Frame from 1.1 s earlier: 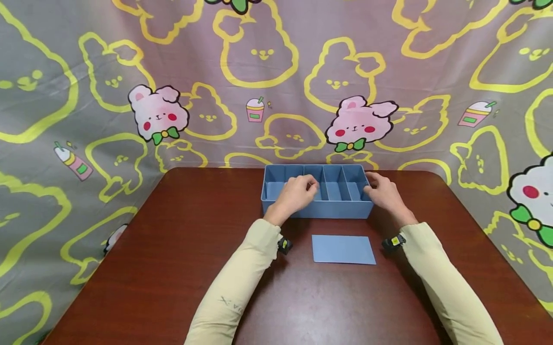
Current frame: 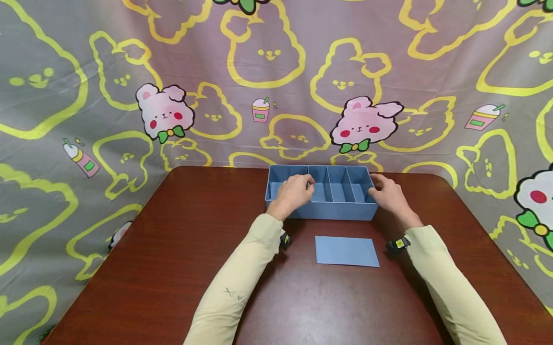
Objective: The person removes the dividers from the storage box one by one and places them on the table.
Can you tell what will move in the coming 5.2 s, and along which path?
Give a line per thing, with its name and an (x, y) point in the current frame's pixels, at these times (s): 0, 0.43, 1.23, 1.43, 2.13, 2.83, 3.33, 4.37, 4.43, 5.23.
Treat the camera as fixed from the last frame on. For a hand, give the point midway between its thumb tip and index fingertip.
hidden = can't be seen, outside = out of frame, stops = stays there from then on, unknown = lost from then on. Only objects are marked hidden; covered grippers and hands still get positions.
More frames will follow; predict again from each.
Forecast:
left hand: (314, 184) (314, 181) (312, 195) (310, 194) (311, 187) (310, 178) (311, 175) (310, 172) (310, 172) (307, 166)

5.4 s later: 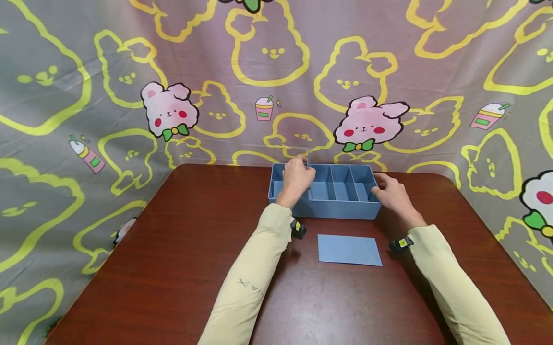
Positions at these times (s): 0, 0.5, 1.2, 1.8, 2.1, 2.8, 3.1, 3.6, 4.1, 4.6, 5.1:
blue plastic divider: (308, 172) (311, 171) (311, 174) (301, 185) (300, 189) (300, 200) (298, 203) (290, 211) (287, 221) (286, 229) (286, 234)
left hand: (309, 162) (306, 161) (302, 166) (295, 176) (294, 180) (289, 189) (288, 193) (283, 199) (281, 209) (282, 217) (279, 222)

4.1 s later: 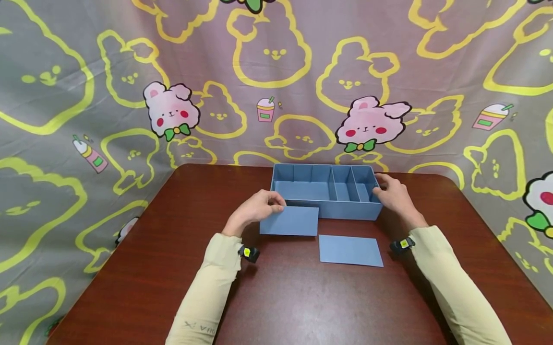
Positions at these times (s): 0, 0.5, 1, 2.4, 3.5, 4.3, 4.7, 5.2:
blue plastic divider: (289, 220) (290, 228) (289, 234) (288, 239) (269, 240) stops
left hand: (283, 208) (284, 216) (281, 221) (284, 226) (294, 207) (315, 191) (322, 180) (330, 176)

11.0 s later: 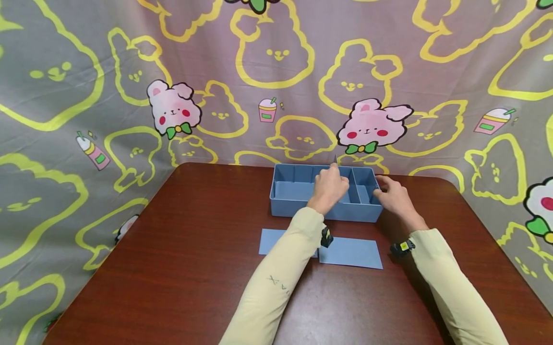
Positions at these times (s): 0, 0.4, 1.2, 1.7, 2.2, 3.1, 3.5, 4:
blue plastic divider: (337, 172) (339, 167) (335, 166) (322, 170) (305, 169) (277, 173) (267, 174) (258, 180)
left hand: (339, 172) (343, 169) (334, 159) (318, 159) (298, 159) (270, 164) (259, 166) (251, 172)

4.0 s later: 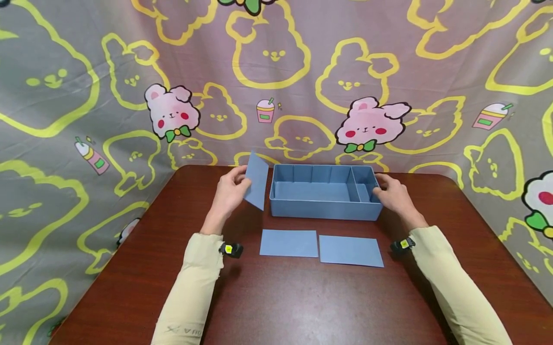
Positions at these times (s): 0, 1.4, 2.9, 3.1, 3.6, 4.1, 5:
blue plastic divider: (256, 181) (247, 202) (244, 213) stops
left hand: (249, 173) (239, 194) (234, 215) (233, 217) (232, 217) (232, 215) (248, 192)

